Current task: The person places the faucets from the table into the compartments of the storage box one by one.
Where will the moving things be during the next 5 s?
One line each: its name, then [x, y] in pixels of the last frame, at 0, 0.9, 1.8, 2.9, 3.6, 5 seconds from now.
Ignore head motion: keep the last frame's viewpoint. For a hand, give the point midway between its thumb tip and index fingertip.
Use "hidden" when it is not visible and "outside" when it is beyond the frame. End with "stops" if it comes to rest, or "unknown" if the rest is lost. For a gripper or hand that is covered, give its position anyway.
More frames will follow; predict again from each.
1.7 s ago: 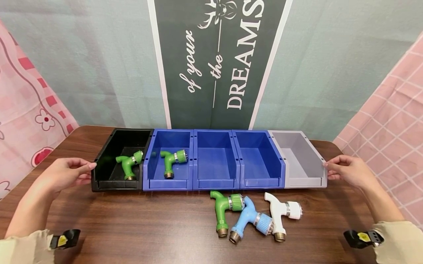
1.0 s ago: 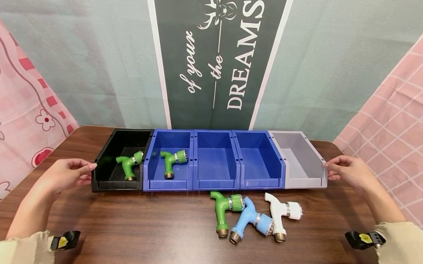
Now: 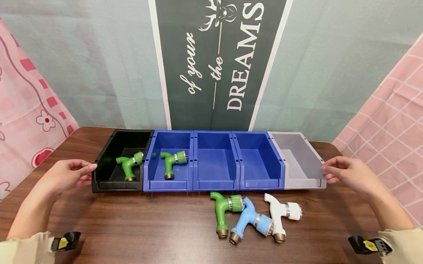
right hand: [330, 171] [316, 185] [308, 200] [305, 209] [305, 212] [305, 207]

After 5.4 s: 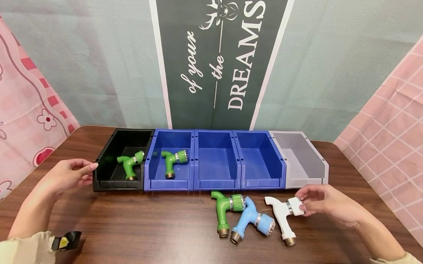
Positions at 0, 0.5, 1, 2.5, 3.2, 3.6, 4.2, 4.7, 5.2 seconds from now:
white plastic faucet: [284, 211] [285, 213] [286, 208] [272, 188] [257, 182] [248, 179] [239, 174] [233, 172] [228, 165]
right hand: [306, 206] [307, 204] [308, 199] [294, 179] [277, 172] [267, 169] [258, 164] [251, 160] [246, 153]

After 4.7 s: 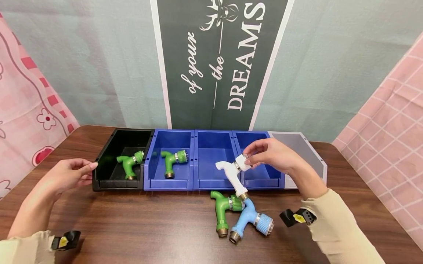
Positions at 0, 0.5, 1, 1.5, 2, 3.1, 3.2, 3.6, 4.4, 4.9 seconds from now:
white plastic faucet: [233, 172] [228, 165] [225, 160] [220, 156] [216, 153] [210, 160] [210, 160] [210, 161] [211, 161] [214, 160]
right hand: [250, 160] [245, 154] [242, 149] [236, 145] [231, 142] [221, 151] [220, 151] [219, 152] [225, 148] [228, 148]

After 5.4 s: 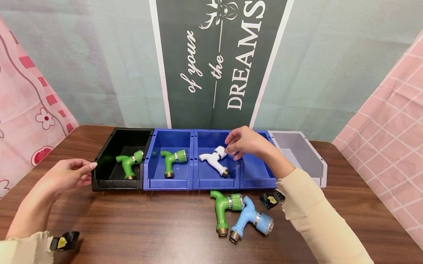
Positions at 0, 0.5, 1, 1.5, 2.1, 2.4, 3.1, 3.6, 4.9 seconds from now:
right hand: [230, 149] [238, 152] [250, 162] [259, 178] [271, 197] [273, 205] [274, 223] [273, 227] [277, 213]

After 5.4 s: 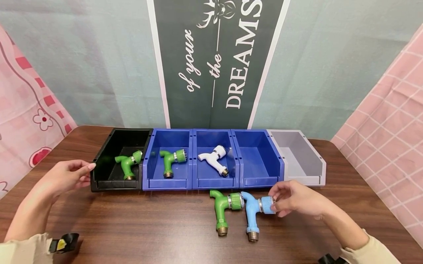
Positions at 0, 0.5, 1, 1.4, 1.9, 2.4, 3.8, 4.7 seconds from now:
light blue plastic faucet: [254, 209] [256, 210] [258, 210] [262, 208] [266, 204] [269, 197] [262, 160] [261, 154]
right hand: [277, 207] [277, 206] [279, 205] [283, 202] [288, 198] [292, 190] [283, 153] [281, 143]

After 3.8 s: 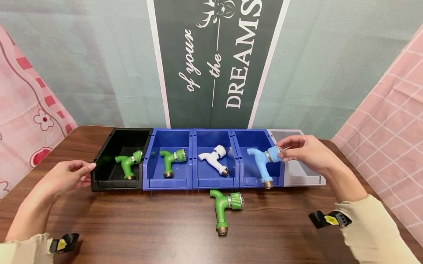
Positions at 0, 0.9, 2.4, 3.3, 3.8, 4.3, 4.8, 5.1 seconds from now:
light blue plastic faucet: [262, 160] [261, 154] [249, 155] stops
right hand: [283, 153] [281, 143] [264, 147] [260, 149] [263, 149] [265, 149] [263, 154] [261, 159]

